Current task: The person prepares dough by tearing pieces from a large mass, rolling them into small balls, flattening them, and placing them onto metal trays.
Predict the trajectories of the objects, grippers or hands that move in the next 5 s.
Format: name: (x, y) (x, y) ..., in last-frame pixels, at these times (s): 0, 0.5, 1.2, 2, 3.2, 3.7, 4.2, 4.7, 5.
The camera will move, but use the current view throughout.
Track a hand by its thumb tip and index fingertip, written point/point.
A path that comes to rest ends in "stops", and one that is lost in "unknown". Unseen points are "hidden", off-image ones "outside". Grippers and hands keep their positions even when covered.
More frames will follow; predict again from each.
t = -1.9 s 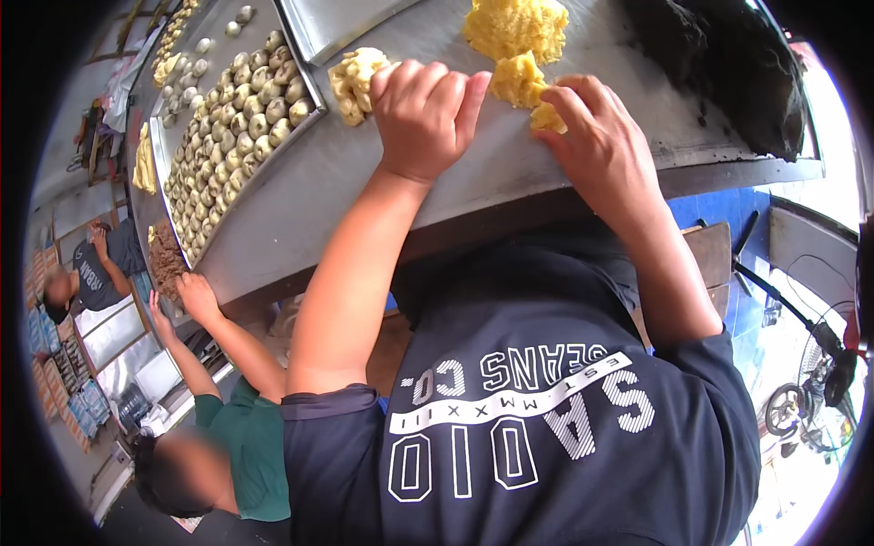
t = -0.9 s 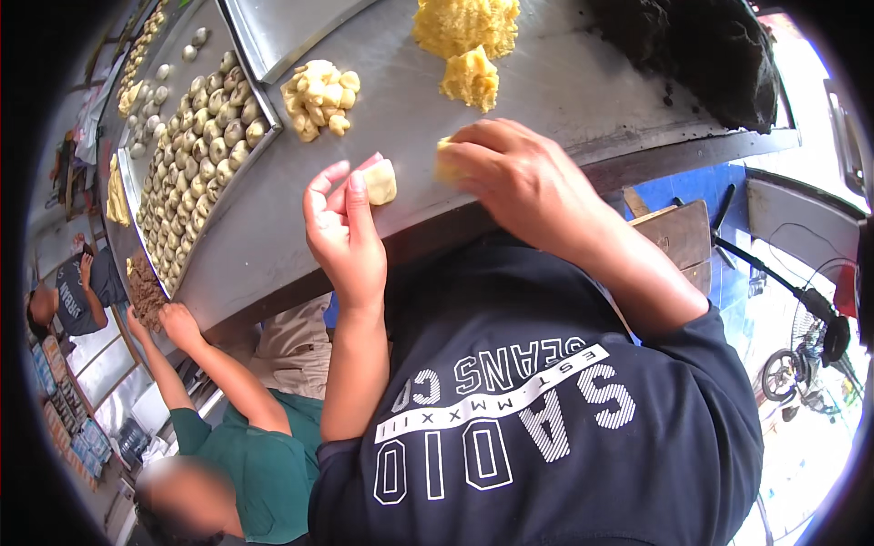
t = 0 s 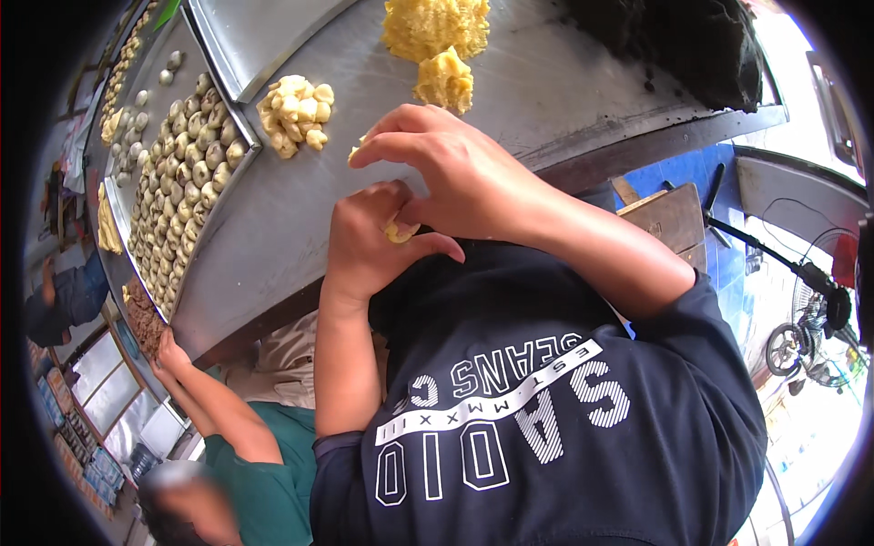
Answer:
large yellow filling mass: (436, 23) (436, 23) (418, 14) (434, 26) stops
small pale dough piece: (399, 228) (390, 223) (357, 214) (371, 190) (381, 198) (377, 204) (375, 212) hidden hidden
yellow filling chunk: hidden hidden hidden hidden (429, 105) (447, 65) stops
small yellow filling portion: (402, 227) (392, 222) (357, 212) hidden hidden hidden hidden hidden hidden
small yellow filling portion: hidden hidden hidden hidden hidden hidden (455, 143) (474, 127) (460, 106)
left hand: (458, 251)/(408, 217) (441, 236)/(414, 208) (405, 235)/(384, 217) (384, 179)/(392, 196) (390, 196)/(360, 151) (370, 192)/(357, 194) (384, 214)/(369, 203) (346, 191)/(331, 176) (363, 197)/(341, 184)
right hand: (400, 207)/(364, 165) (405, 218)/(370, 170) (447, 75)/(444, 64) (477, 67)/(456, 64) (452, 127)/(434, 102) (461, 118)/(444, 105) (471, 156)/(447, 145) (487, 147)/(473, 132) (471, 120)/(457, 91)

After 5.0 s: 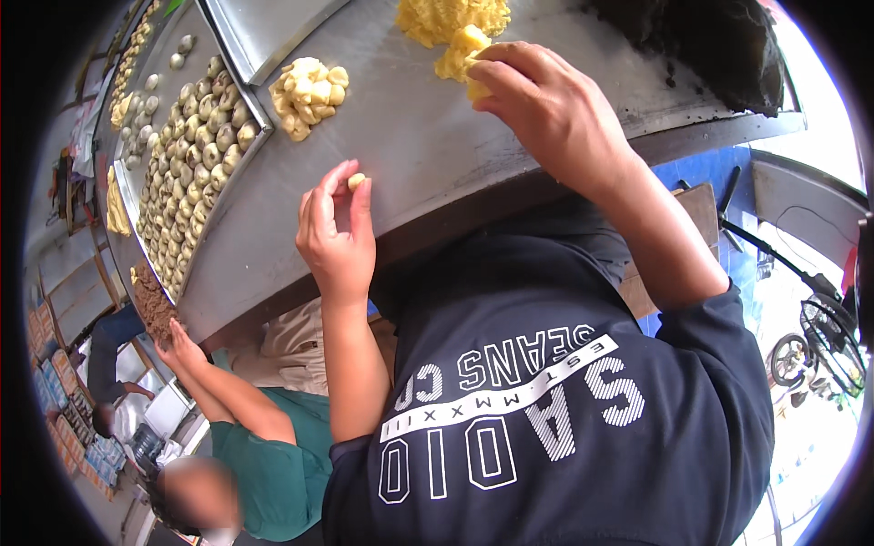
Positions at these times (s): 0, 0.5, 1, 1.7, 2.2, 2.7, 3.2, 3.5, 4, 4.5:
small pale dough piece: (356, 182) (361, 186) (363, 186) (365, 186) (378, 181) (411, 208) (382, 185) (384, 179) (411, 193) (425, 220)
small yellow filling portion: (479, 90) (499, 106) (484, 118) (463, 135) (386, 180) (412, 207) (388, 184) (389, 180) (411, 193) hidden
left hand: (375, 180)/(354, 166) (376, 198)/(363, 180) (400, 73)/(385, 92) (342, 187)/(337, 174) (404, 172)/(390, 149) (474, 235)/(426, 189) (376, 163)/(397, 175) (383, 150)/(394, 160) (460, 210)/(415, 192) (472, 231)/(425, 206)
right hand: (489, 105)/(476, 75) (509, 113)/(503, 97) (497, 101)/(494, 92) (489, 147)/(468, 128) (417, 179)/(400, 169) (410, 191)/(376, 152) (497, 106)/(494, 101) (470, 119)/(472, 112) (505, 132)/(496, 125) (422, 204)/(398, 152)

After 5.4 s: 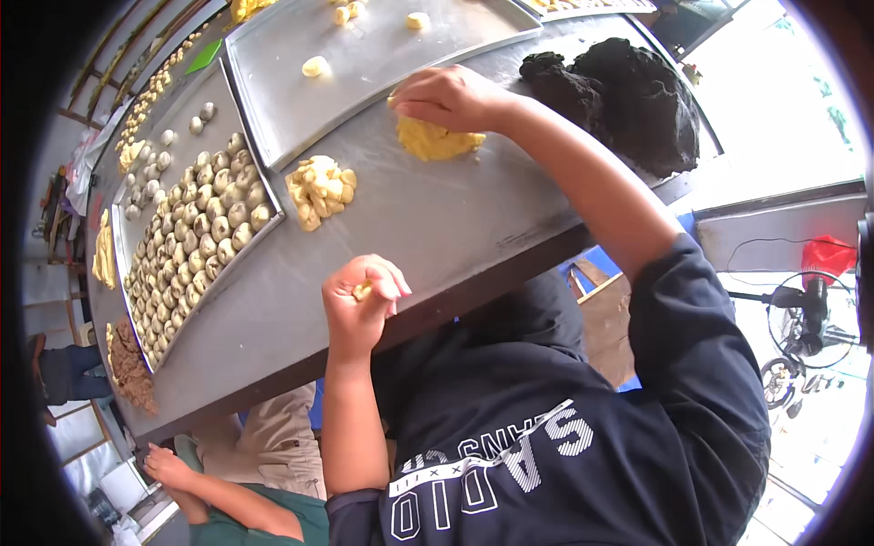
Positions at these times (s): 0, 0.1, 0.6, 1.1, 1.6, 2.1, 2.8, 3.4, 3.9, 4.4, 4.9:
large yellow filling mass: (437, 130) (437, 131) (466, 117) (400, 211) (480, 135) (440, 128) (477, 90) (405, 163) (423, 169) (480, 85) (446, 166)
small pale dough piece: (362, 291) (361, 283) hidden hidden hidden (329, 308) (332, 312) (346, 292) (371, 266) (403, 272) (393, 279)
left hand: (401, 286)/(393, 294) (378, 265)/(390, 287) (296, 296)/(327, 317) (320, 306)/(340, 313) (338, 298)/(357, 312) (352, 294)/(357, 312) (373, 307)/(357, 313) (357, 290)/(356, 279) (381, 264)/(367, 241) (404, 281)/(400, 232) (399, 293)/(378, 235)
right hand: (408, 109)/(396, 103) (392, 130)/(388, 124) (449, 135)/(445, 106) (395, 234)/(381, 217) (476, 103)/(465, 95) (429, 153)/(417, 111) (454, 92)/(454, 71) (386, 183)/(381, 156) (411, 195)/(406, 160) (441, 72)/(461, 65) (441, 191)/(440, 135)

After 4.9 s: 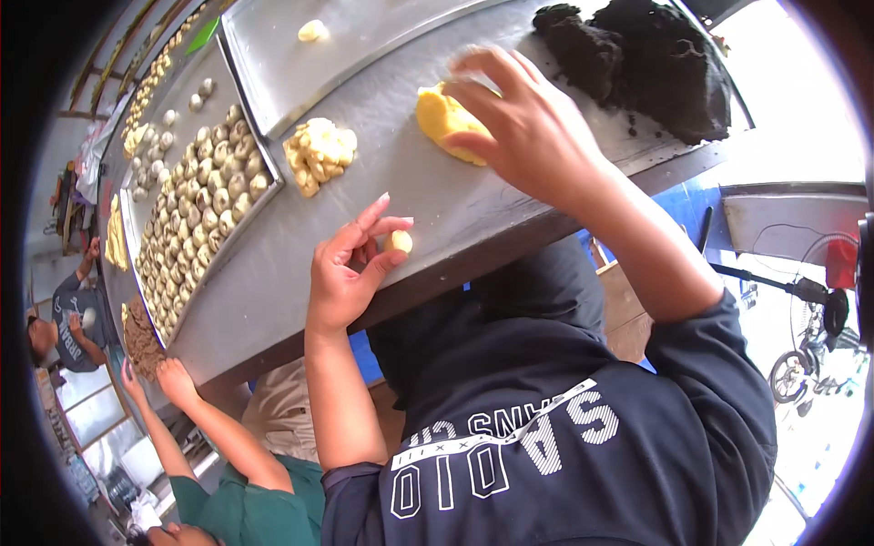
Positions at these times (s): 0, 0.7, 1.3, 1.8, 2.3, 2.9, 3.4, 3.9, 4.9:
small pale dough piece: (400, 243) (397, 249) (390, 253) (347, 192) hidden hidden hidden hidden hidden
small pale dough piece: hidden hidden hidden hidden hidden hidden (296, 209) (355, 237) hidden
small yellow filling portion: hidden hidden (484, 184) (494, 172) (486, 187) (497, 168) (505, 182) (484, 173) hidden
left hand: (405, 257)/(385, 196) (406, 247)/(377, 206) (389, 231)/(376, 229) (343, 220)/(314, 201) (292, 160)/(273, 162) (331, 198)/(299, 181) (285, 218)/(272, 205) (358, 237)/(351, 223) (420, 146)/(392, 157)
right hand: (448, 148)/(446, 89) (485, 193)/(455, 165) (501, 202)/(487, 185) (515, 202)/(501, 173) (495, 205)/(503, 195) (515, 182)/(505, 170) (511, 198)/(514, 187) (497, 184)/(490, 163) (477, 200)/(482, 181)

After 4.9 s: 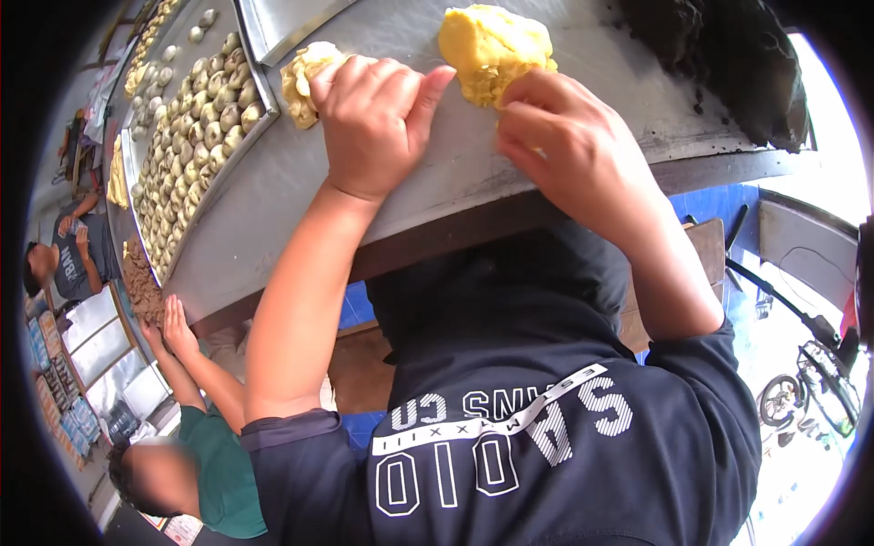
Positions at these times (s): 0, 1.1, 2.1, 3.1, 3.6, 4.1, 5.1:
small pale dough piece: hidden (385, 175) (408, 206) (406, 214) (424, 209) (403, 195) (374, 173)
small yellow filling portion: hidden (440, 173) (410, 203) (409, 213) (426, 206) (403, 195) hidden
left hand: (441, 76)/(405, 87) (357, 176)/(348, 151) (467, 220)/(432, 183) (464, 235)/(421, 193) (472, 224)/(443, 191) (462, 195)/(421, 187) (380, 184)/(379, 163)
right hand: (506, 149)/(515, 128) (459, 200)/(449, 170) (467, 172)/(440, 136) (445, 212)/(428, 156) (462, 190)/(452, 143) (484, 131)/(466, 106) (508, 173)/(489, 160)

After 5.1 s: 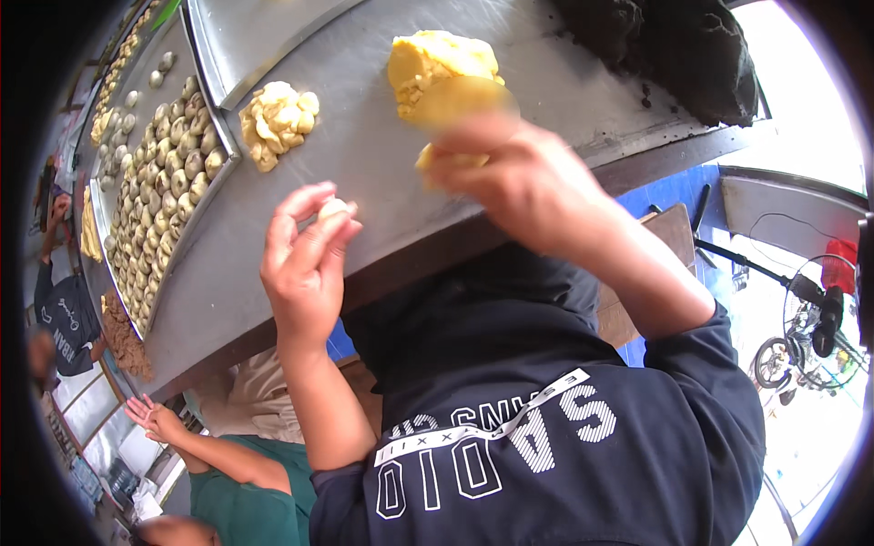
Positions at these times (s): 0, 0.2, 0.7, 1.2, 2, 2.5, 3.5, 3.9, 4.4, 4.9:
small pale dough piece: (336, 210) (346, 215) (352, 235) (345, 236) (285, 144) hidden hidden hidden hidden hidden
small cluster of pale dough pieces: hidden hidden hidden hidden hidden hidden (263, 154) (265, 182) (281, 212) (291, 205)
small yellow filling portion: (444, 161) (402, 145) (432, 155) (428, 157) (457, 154) (451, 151) (459, 152) (461, 155) (478, 163) (488, 148)
left hand: (342, 221)/(339, 200) (339, 207)/(322, 162) (345, 230)/(330, 193) (335, 239)/(334, 231) (250, 190)/(243, 162) (246, 121)/(230, 112) (287, 159)/(254, 143) (245, 208)/(237, 196) (268, 230)/(256, 196) (296, 207)/(282, 195)
right hand: (463, 193)/(443, 183) (429, 181)/(430, 172) (458, 170)/(434, 155) (455, 170)/(433, 150) (476, 177)/(466, 162) (458, 174)/(463, 160) (465, 177)/(468, 158) (468, 183)/(472, 167) (476, 170)/(474, 150) (368, 201)/(364, 190)

